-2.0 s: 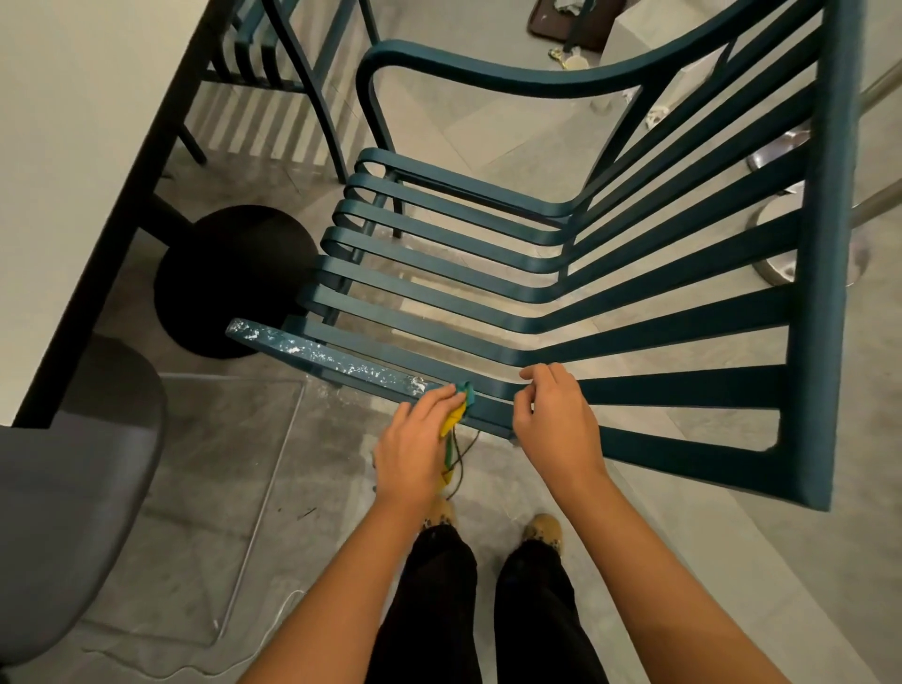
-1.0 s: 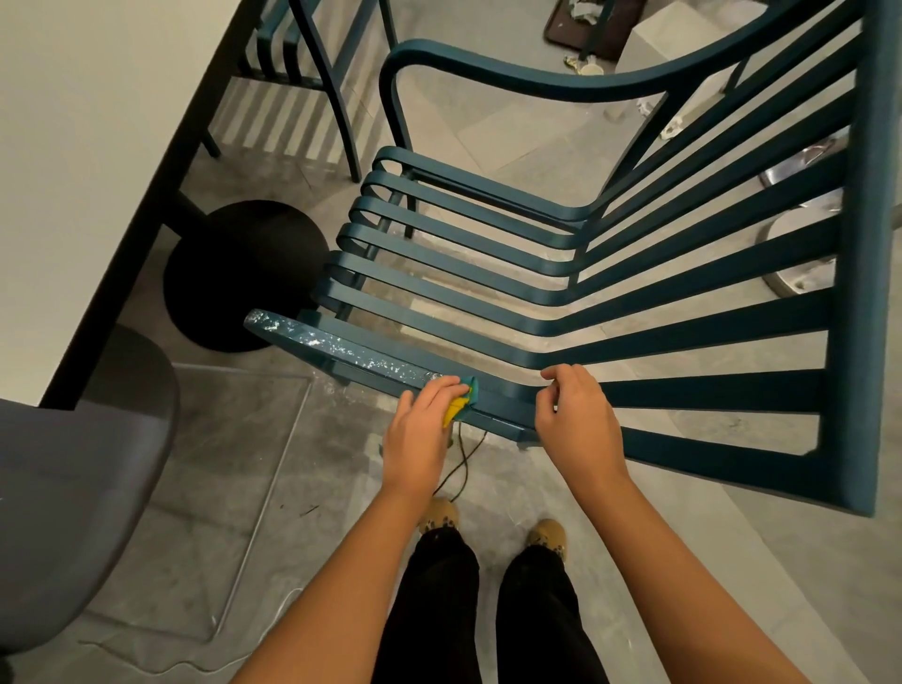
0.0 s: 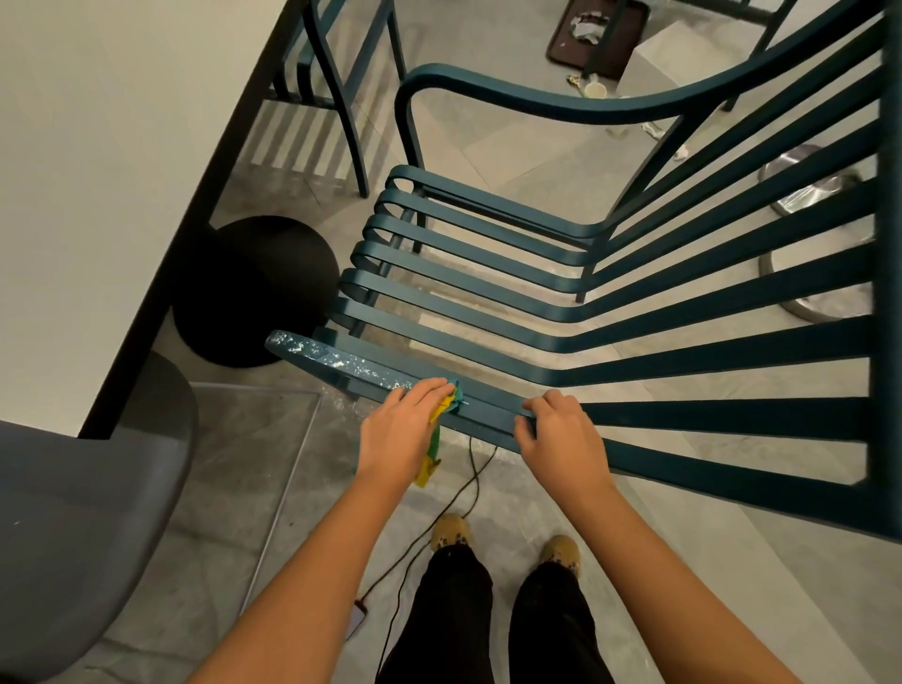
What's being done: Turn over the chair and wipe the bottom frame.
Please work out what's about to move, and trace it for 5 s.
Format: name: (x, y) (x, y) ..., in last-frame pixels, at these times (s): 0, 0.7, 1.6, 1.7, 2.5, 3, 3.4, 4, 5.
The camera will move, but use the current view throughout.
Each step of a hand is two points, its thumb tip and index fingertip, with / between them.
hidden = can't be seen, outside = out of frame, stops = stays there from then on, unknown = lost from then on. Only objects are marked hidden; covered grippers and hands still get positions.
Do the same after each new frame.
green and yellow rag: (440, 420) (430, 404) (411, 408) (425, 414) (393, 392) (421, 400) (360, 388) (368, 395) (382, 403)
left hand: (429, 417)/(450, 379) (415, 424)/(438, 383) (404, 402)/(422, 361) (424, 402)/(441, 364) (386, 401)/(405, 361) (402, 409)/(429, 360) (345, 377)/(375, 337) (360, 400)/(376, 350) (377, 387)/(402, 354)
right hand: (516, 406)/(522, 393) (514, 416)/(523, 397) (513, 415)/(522, 396) (507, 409)/(519, 385) (483, 398)/(489, 390) (480, 394)/(490, 398) (478, 386)/(486, 397) (433, 388)/(441, 376) (437, 391)/(444, 377)

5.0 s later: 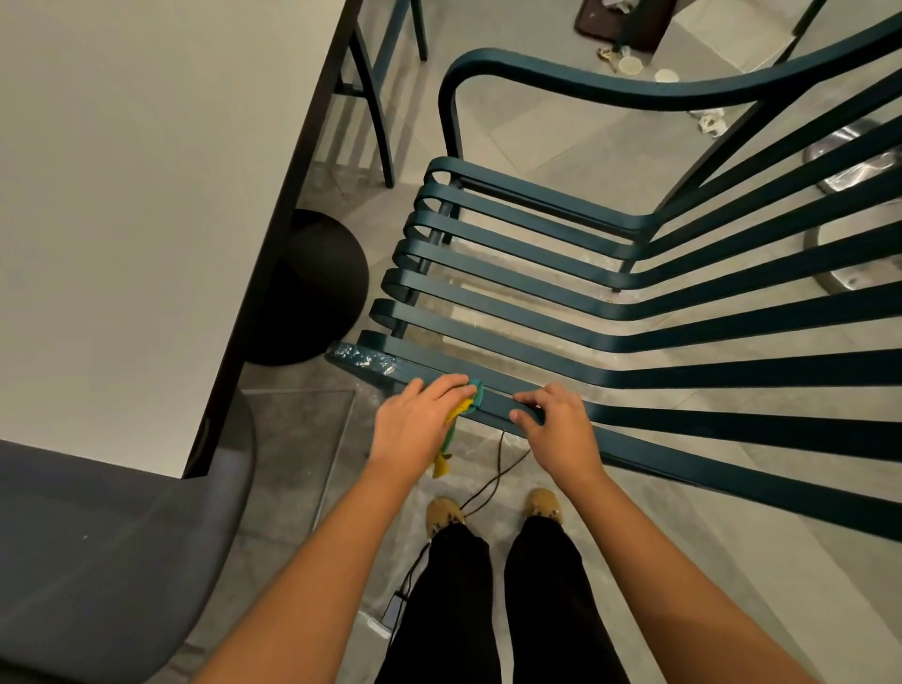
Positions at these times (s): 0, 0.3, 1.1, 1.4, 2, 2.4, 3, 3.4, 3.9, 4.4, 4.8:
green and yellow rag: (457, 419) (410, 394) (407, 389) (368, 384) (442, 400) (366, 386) (367, 392) (365, 378) (354, 380) (368, 380) (351, 400)
left hand: (451, 401)/(475, 366) (399, 402)/(420, 363) (399, 406)/(412, 366) (358, 372)/(371, 338) (420, 412)/(455, 359) (346, 392)/(353, 338) (359, 362)/(363, 333) (358, 360)/(361, 326) (353, 354)/(358, 332) (363, 363)/(368, 334) (331, 344)/(338, 332)
right hand: (512, 405)/(516, 388) (512, 404)/(516, 389) (510, 405)/(516, 390) (509, 406)/(515, 390) (509, 404)/(515, 389) (508, 401)/(514, 386) (485, 384)/(489, 383) (461, 373)/(468, 361) (438, 374)/(445, 362) stops

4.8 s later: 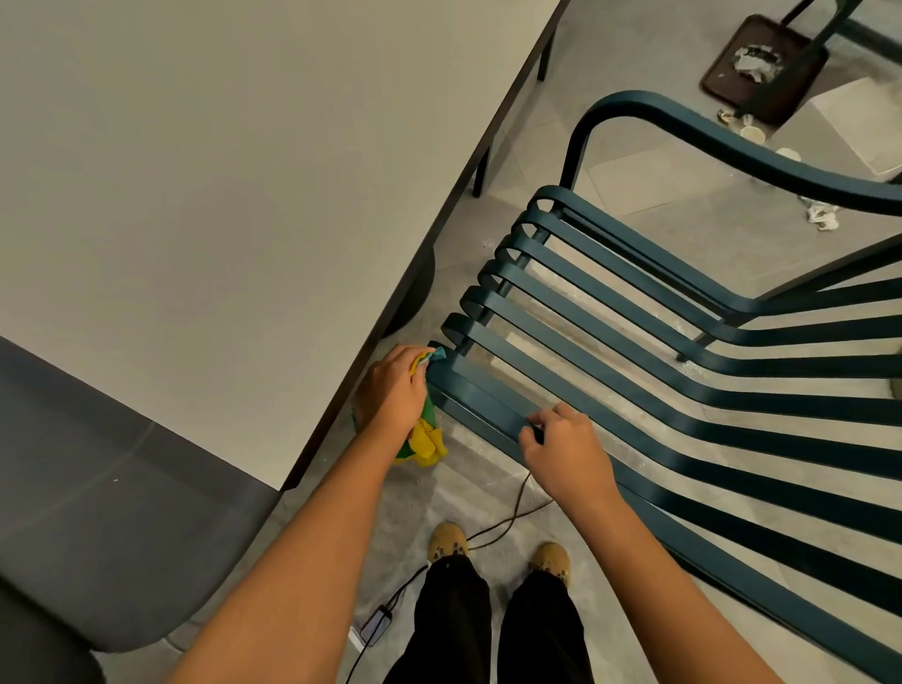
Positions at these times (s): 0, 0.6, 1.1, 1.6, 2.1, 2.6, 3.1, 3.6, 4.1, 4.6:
green and yellow rag: (424, 420) (454, 449) (423, 425) (405, 377) (444, 368) (405, 377) (414, 364) (427, 371) (403, 390) (422, 383)
left hand: (419, 357)/(426, 345) (456, 427)/(432, 366) (414, 409)/(409, 391) (413, 379)/(383, 352) (447, 385)/(427, 334) (406, 352)/(401, 363) (416, 354)/(417, 343) (409, 393)/(431, 341) (393, 376)/(408, 339) (426, 405)/(453, 348)
right hand: (527, 417)/(529, 412) (456, 411)/(440, 368) (442, 390)/(441, 398) (459, 357)/(452, 356) (484, 375)/(481, 361) (486, 376)/(474, 375) (485, 376)/(473, 377) (479, 378)/(470, 379) stops

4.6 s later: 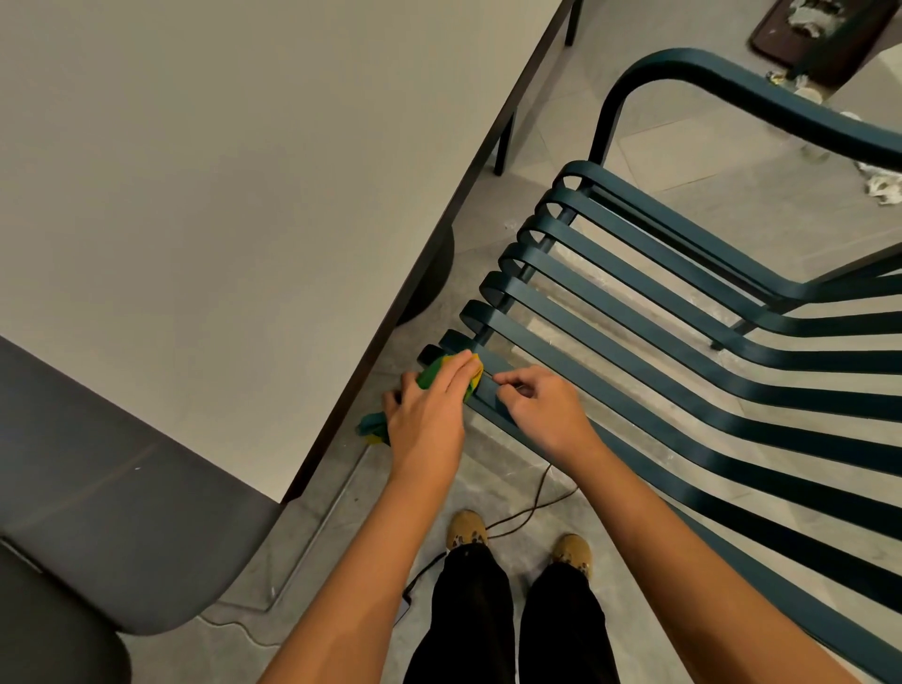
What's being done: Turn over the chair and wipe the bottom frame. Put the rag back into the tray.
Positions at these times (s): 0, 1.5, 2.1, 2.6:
green and yellow rag: (437, 378) (609, 419) outside outside
left hand: (442, 401)/(471, 341) (626, 270)/(555, 212) outside/(444, 15) outside
right hand: (500, 380)/(491, 372) (614, 436)/(582, 310) outside outside

